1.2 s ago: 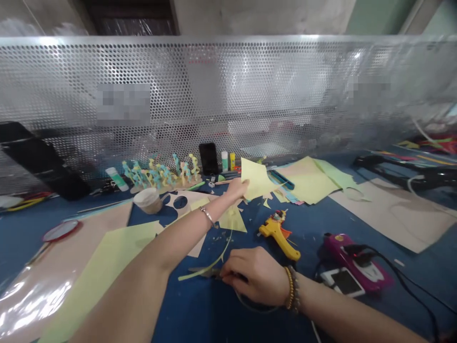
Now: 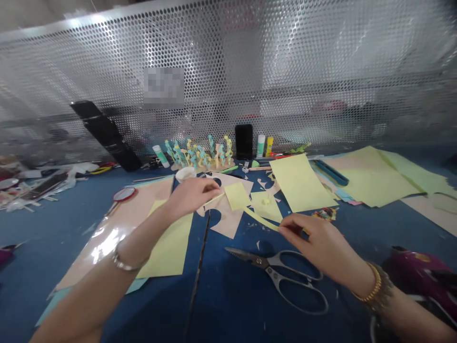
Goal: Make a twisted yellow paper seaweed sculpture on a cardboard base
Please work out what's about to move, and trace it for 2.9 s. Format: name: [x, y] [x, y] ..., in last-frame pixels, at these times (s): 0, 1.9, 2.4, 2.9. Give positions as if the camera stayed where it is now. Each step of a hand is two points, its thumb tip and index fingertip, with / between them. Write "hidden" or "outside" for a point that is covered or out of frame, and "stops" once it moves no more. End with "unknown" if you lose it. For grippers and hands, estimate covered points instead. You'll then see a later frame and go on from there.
narrow yellow paper strip: [263, 220] [257, 242] [254, 248] [253, 251]
yellow hot glue gun: [323, 216] [329, 233] hidden hidden
left hand: [223, 194]/[222, 196] [257, 203]/[257, 206] [259, 209]/[257, 214] [259, 215]/[259, 218]
right hand: [282, 231]/[282, 236] [329, 239]/[341, 239] unknown

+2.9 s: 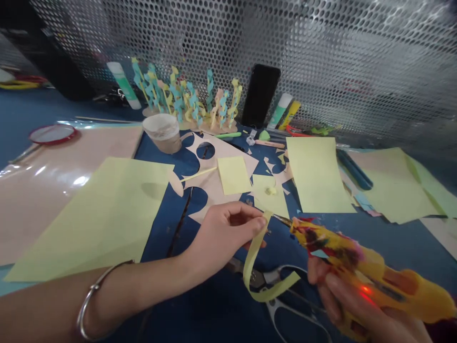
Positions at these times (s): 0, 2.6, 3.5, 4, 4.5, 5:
narrow yellow paper strip: [248, 273] [252, 272] [316, 324] [333, 320] [366, 321] [356, 321]
yellow hot glue gun: hidden [358, 226] [371, 259] stops
yellow paper stem on round cardboard base: [189, 178] [189, 178] [191, 185] [192, 189] [256, 253] [261, 270]
left hand: [269, 220]/[267, 224] [269, 214]/[264, 217] [255, 190]/[257, 181] [233, 179]/[228, 175] [307, 241]/[295, 240] [318, 267]/[312, 240]

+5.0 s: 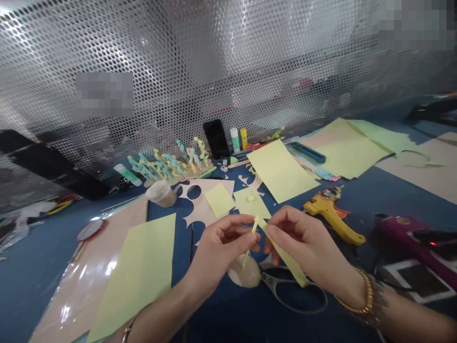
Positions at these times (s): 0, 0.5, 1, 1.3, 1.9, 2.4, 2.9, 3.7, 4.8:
narrow yellow paper strip: [283, 255] [283, 256] [283, 256] [284, 258] [284, 258] [284, 260] [283, 262] [276, 264] [214, 266]
yellow paper stem on round cardboard base: [246, 258] [246, 261] [246, 262] [246, 262] [247, 261] [246, 260] [245, 261] [242, 257] [213, 261]
left hand: [258, 235]/[255, 221] [258, 234]/[255, 224] [259, 236]/[258, 226] [259, 233]/[258, 225] [258, 235]/[257, 226] [259, 235]/[257, 226] [258, 236]/[255, 225] [252, 232]/[250, 226] [235, 208]/[221, 204]
right hand: [263, 227]/[270, 234] [262, 228]/[271, 236] [262, 229]/[270, 236] [261, 230]/[262, 229] [262, 232]/[263, 230] [261, 234]/[261, 234] [262, 234]/[261, 232] [270, 218]/[261, 226] [234, 202]/[229, 206]

